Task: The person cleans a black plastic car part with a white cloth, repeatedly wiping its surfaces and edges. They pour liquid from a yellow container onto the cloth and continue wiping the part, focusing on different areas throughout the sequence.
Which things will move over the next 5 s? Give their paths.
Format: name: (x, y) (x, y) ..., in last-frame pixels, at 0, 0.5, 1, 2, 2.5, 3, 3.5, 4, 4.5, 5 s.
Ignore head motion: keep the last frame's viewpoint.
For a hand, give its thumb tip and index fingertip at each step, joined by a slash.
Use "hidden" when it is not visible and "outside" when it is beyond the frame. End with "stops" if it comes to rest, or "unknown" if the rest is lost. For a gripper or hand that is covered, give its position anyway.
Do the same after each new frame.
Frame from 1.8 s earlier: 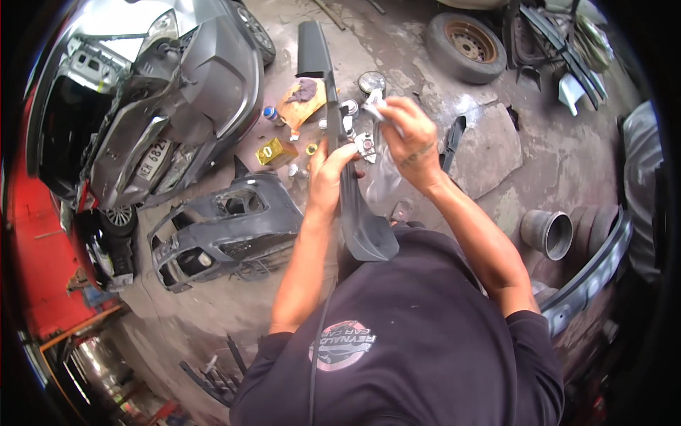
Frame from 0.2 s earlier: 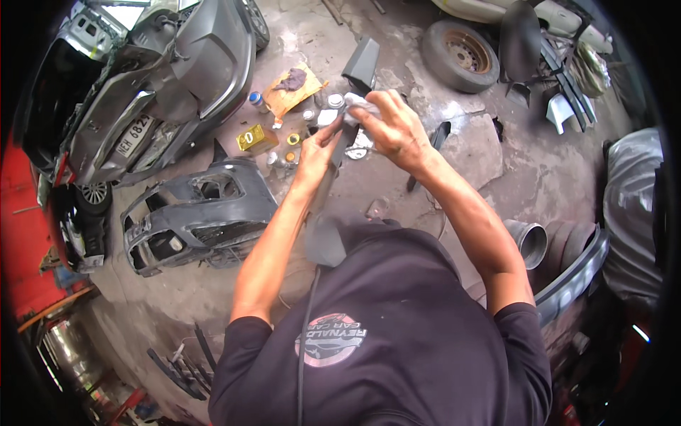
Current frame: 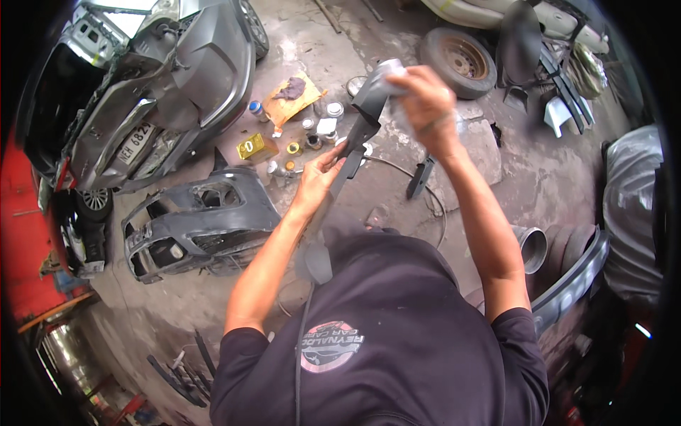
black plastic car trim with round hole: (347, 162) (350, 169) (347, 157) (355, 160) (349, 169) (356, 173) (356, 133) (338, 126) (342, 120) (341, 127)
white cloth: (392, 83) (399, 73) (398, 54) (400, 68) (393, 61) (408, 60) (351, 135) (334, 113) (370, 75) (376, 143)
left hand: (346, 162)/(345, 144) (338, 177)/(345, 164) (310, 177)/(362, 175) (352, 186)/(367, 152) (348, 208)/(364, 174) (355, 211)/(367, 184) (356, 174)/(360, 160) (354, 140)/(357, 122) (354, 138)/(357, 110) (351, 142)/(351, 103)
right hand: (396, 98)/(383, 86) (398, 87)/(389, 76) (395, 67)/(392, 53) (398, 78)/(399, 58) (383, 67)/(373, 53) (411, 81)/(406, 63) (359, 160)/(358, 143) (341, 129)/(333, 110) (367, 96)/(363, 79) (348, 118)/(355, 110)

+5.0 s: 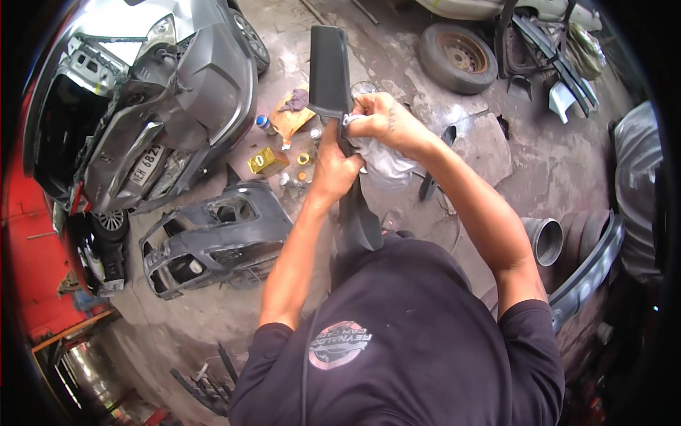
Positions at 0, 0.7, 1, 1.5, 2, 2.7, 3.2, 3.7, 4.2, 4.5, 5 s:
black plastic car trim with round hole: (345, 138) (344, 143) (347, 156) (352, 159) (343, 153) (345, 156) (349, 160) (345, 157) (348, 148) (346, 148) (354, 155)
white cloth: (380, 152) (365, 119) (362, 136) (364, 156) (354, 199) (360, 153) (325, 149) (395, 134) (393, 146) (369, 167) (344, 152)
left hand: (356, 153)/(352, 114) (356, 128)/(361, 108) (340, 123)/(357, 120) (352, 140)/(352, 126) (324, 132)/(349, 125) (339, 173)/(343, 140) (352, 186)/(353, 153) (338, 159)/(342, 134) (336, 144)/(336, 124) (329, 143)/(339, 129) (325, 151)/(354, 147)
right hand: (350, 130)/(357, 121) (365, 113)/(363, 101) (358, 138)/(361, 128) (352, 172)/(352, 165) (357, 189)/(353, 179) (351, 137)/(343, 126) (349, 153)/(332, 146) (366, 159)/(350, 149) (393, 146)/(387, 131) (372, 171)/(368, 160) (359, 176)/(349, 167)

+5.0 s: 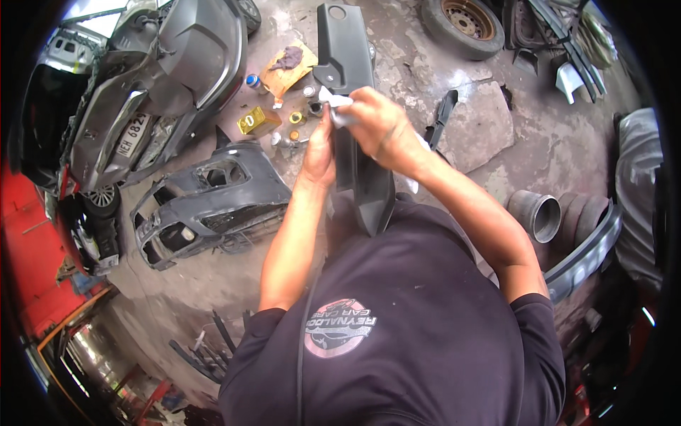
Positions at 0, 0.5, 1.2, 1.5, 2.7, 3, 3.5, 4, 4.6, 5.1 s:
black plastic car trim with round hole: (351, 112) (351, 112) (354, 107) (344, 102) (396, 163) (401, 154) (390, 145) (384, 144) (367, 140) (359, 135)
white cloth: (340, 108) (342, 146) (378, 144) (358, 155) (383, 178) (362, 182) (371, 183) (384, 195) (404, 167) (382, 193)
left hand: (319, 106)/(351, 102) (323, 104)/(350, 106) (348, 111)/(366, 114) (341, 98)/(360, 109) (386, 139)/(408, 147) (386, 137)/(405, 149) (389, 141)/(405, 139) (380, 125)/(398, 137) (366, 120)/(386, 133) (355, 111)/(378, 121)
right hand: (356, 134)/(346, 125) (353, 159)/(344, 156) (364, 189)/(354, 181) (363, 167)/(356, 158) (404, 191)/(377, 180) (388, 190)/(357, 184) (393, 192)/(365, 188) (394, 215)/(379, 216) (395, 209)/(377, 206) (410, 215)/(387, 210)

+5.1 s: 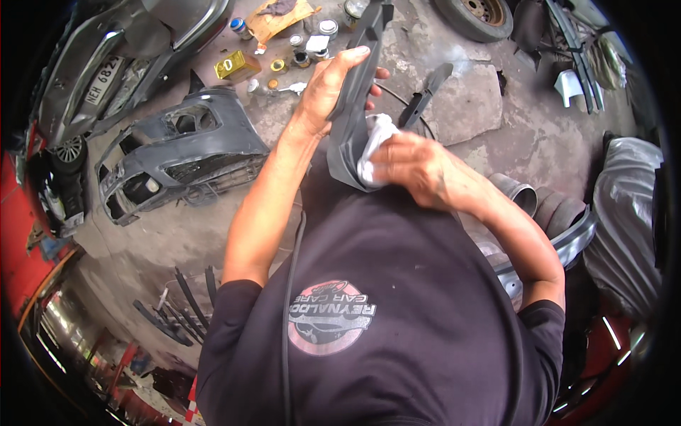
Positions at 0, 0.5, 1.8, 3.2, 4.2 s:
black plastic car trim with round hole: (358, 80) (373, 67) (356, 22) (393, 54) (435, 68)
white cloth: (376, 147) (367, 136) (373, 46) outside outside
left hand: (359, 53)/(381, 69) (355, 43)/(388, 57) (316, 43)/(351, 34) (330, 125)/(341, 100) (351, 133)/(361, 116)
right hand: (404, 176)/(379, 167) (393, 153)/(372, 138) (369, 55)/(372, 44) (389, 1)/outside (415, 10)/outside

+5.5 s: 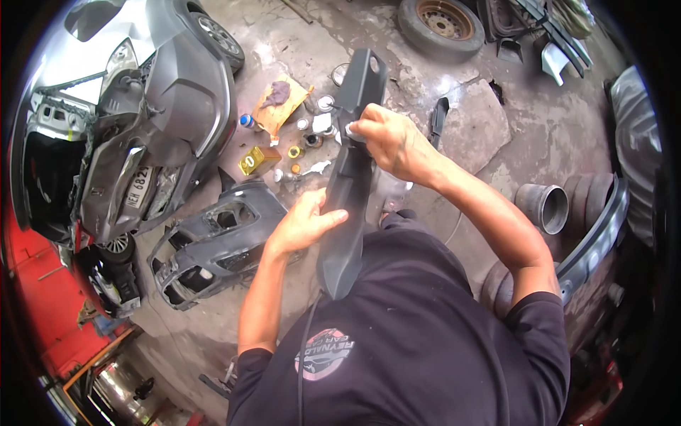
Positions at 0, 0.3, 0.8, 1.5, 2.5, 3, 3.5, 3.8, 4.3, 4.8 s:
black plastic car trim with round hole: (351, 170) (354, 168) (351, 169) (370, 183) (371, 174) stops
white cloth: (356, 132) (371, 94) (384, 171) (386, 207) (292, 166) (284, 162) (279, 164) (281, 169) (284, 172) (362, 184)
left hand: (346, 214)/(345, 202) (344, 216)/(351, 200) (346, 198)/(350, 188) (366, 200)/(362, 194) (256, 175)/(251, 151) (248, 171)/(260, 151) (254, 174)/(268, 158) (258, 181)/(271, 162) (259, 178)/(274, 164) (244, 176)/(247, 152)
right hand: (369, 136)/(355, 124) (377, 126)/(361, 109) (377, 196)/(368, 181) (394, 200)/(391, 198) (292, 160)/(290, 157) (282, 154)/(279, 152) (277, 156)/(273, 157) (280, 161)/(276, 162) (283, 165)/(279, 166) (371, 172)/(368, 178)

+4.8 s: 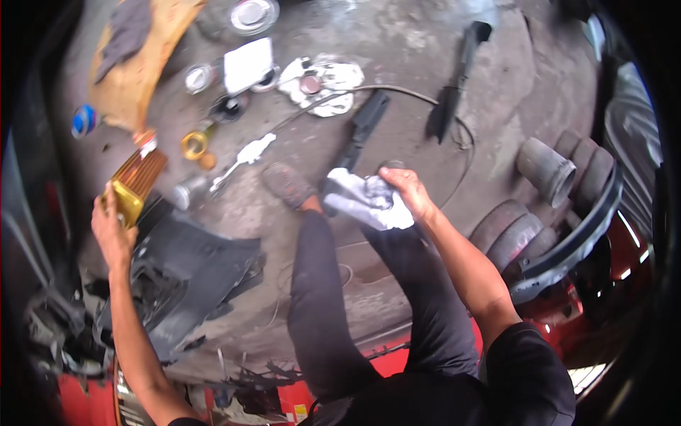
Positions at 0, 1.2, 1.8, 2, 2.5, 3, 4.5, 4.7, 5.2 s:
black plastic car trim piece: (459, 82) (482, 140) (556, 285) (563, 305) (582, 334) (573, 346) (501, 416) outside outside
white cloth: (369, 198) (457, 224) (605, 300) (591, 338) (596, 391) outside outside outside outside
yellow rectangular metal can: (135, 184) (144, 169) stops
left hand: (127, 224)/(108, 182) (442, 176)/(411, 143) (557, 341)/(566, 295) (560, 362)/(562, 331) (578, 412)/(588, 384) unknown
right hand: (386, 171)/(379, 181) (461, 200)/(451, 198) (562, 347)/(583, 332) (553, 368)/(579, 362) (556, 417)/(582, 421) outside outside outside unknown

